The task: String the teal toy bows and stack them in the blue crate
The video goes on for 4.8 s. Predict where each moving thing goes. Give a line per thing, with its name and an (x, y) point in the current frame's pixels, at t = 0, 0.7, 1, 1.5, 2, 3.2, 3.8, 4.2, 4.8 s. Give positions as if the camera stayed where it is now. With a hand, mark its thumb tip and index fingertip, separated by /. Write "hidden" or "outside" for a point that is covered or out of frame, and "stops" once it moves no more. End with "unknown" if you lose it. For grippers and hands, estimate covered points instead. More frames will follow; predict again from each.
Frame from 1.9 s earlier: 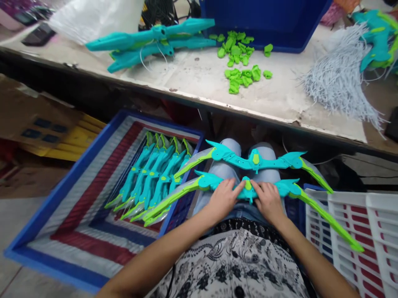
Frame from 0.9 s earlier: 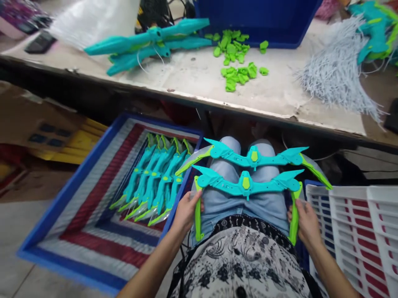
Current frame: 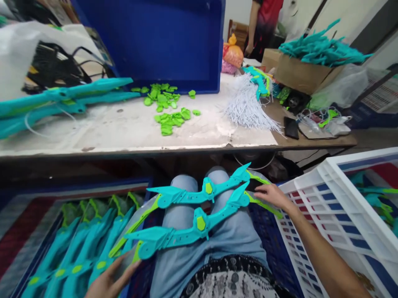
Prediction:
teal and green toy bow: (200, 224) (198, 222) (196, 224) (194, 224) (195, 224) (208, 216) (200, 224) stops
white bowstring: hidden (268, 123) (266, 170) (275, 179) (269, 182) outside outside outside outside
left hand: (138, 261)/(133, 258) (218, 214)/(219, 212) (244, 224)/(245, 225) (270, 224)/(272, 222) (277, 223)/(278, 226) outside outside outside outside

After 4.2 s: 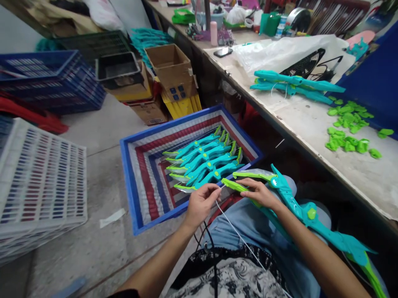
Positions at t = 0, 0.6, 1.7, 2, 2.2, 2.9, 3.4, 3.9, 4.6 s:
teal and green toy bow: (280, 225) (280, 228) (286, 240) (294, 241) stops
white bowstring: (241, 238) (240, 237) (238, 238) (240, 243) (245, 250) (247, 250) (244, 248) stops
left hand: (221, 189)/(220, 192) (221, 189)/(220, 191) (219, 198)/(218, 195) (223, 198)/(225, 198) (219, 193)/(219, 192) (218, 190)/(215, 192) (217, 185)/(214, 188) (223, 192)/(220, 193) (222, 194)/(222, 193)
right hand: (240, 194)/(234, 182) (239, 194)/(234, 183) (231, 181)/(232, 185) (230, 189)/(230, 194) (215, 208)/(216, 211) (217, 185)/(215, 190) (218, 193)/(217, 187) (223, 191)/(217, 191) (221, 192)/(216, 193)

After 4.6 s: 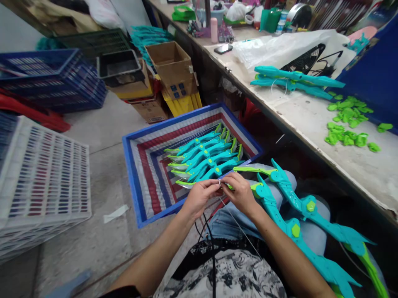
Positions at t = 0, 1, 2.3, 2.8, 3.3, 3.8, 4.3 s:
teal and green toy bow: (295, 230) (294, 232) (358, 152) (294, 128) (272, 60) (282, 74) (288, 78)
white bowstring: (244, 234) (240, 235) (318, 136) (276, 135) (284, 80) (277, 90) (279, 93)
left hand: (223, 185)/(223, 184) (224, 193)/(226, 196) (338, 150)/(332, 129) (333, 140)/(305, 121) (300, 54)/(287, 45) (311, 70)/(303, 58) (295, 202)/(309, 192)
right hand: (222, 183)/(218, 184) (230, 185)/(228, 190) (367, 175)/(383, 168) (307, 145)/(311, 134) (331, 150)/(331, 139) (348, 194)/(342, 187) outside

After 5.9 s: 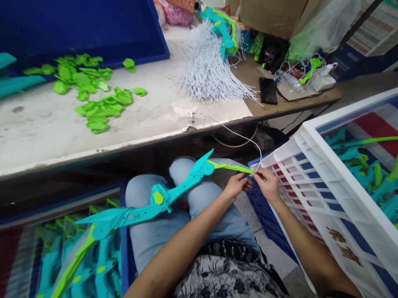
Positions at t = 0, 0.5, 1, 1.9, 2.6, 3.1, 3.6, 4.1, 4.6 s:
teal and green toy bow: (159, 199) (160, 199) (159, 200) (159, 204) (170, 202) (142, 236) (134, 239) (153, 239) (155, 230)
white bowstring: (239, 136) (249, 160) (212, 209) (189, 202) (189, 204) (195, 222) (198, 221) (186, 227) (192, 234)
left hand: (249, 180)/(253, 177) (217, 191)/(216, 196) (79, 275)/(89, 263) outside outside outside outside outside outside
right hand: (254, 173)/(252, 175) (252, 177)/(257, 162) (242, 180)/(244, 168) (132, 224)/(128, 216) (145, 222)/(139, 212) outside outside outside outside

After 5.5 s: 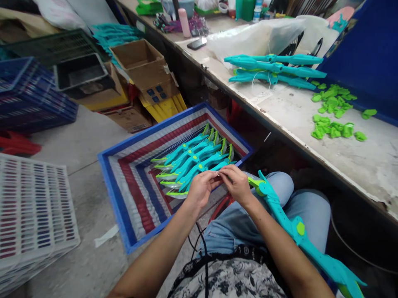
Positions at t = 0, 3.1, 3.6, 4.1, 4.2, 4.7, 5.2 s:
teal and green toy bow: (300, 230) outside outside (286, 251) (279, 248) stops
teal and green toy bow: hidden hidden hidden hidden hidden (305, 185) (279, 188)
white bowstring: (255, 236) outside stops

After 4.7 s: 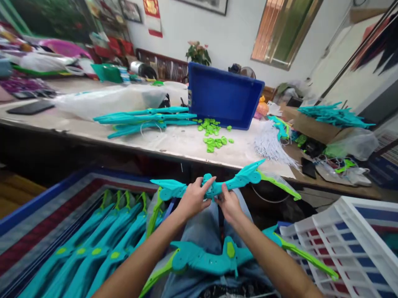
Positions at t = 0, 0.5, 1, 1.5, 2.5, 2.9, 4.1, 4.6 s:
teal and green toy bow: (211, 187) (209, 202) (224, 200) (225, 209) (222, 209) (221, 202) (225, 203) (225, 205)
small green plastic cap: hidden hidden hidden hidden (210, 149) (229, 155) (227, 202) (225, 203)
left hand: (206, 196)/(215, 177) (206, 210)/(216, 193) (190, 198)/(184, 194) (177, 206)/(181, 196) (173, 219)/(175, 208) (189, 199)/(188, 191) (228, 190)/(226, 199) (229, 199)/(227, 199)
right hand: (221, 184)/(217, 188) (263, 205)/(259, 199) (270, 207)/(269, 200) (220, 178)/(218, 178) (209, 150)/(209, 150) (230, 151)/(228, 154) (227, 205)/(224, 202) (223, 209)/(224, 196)

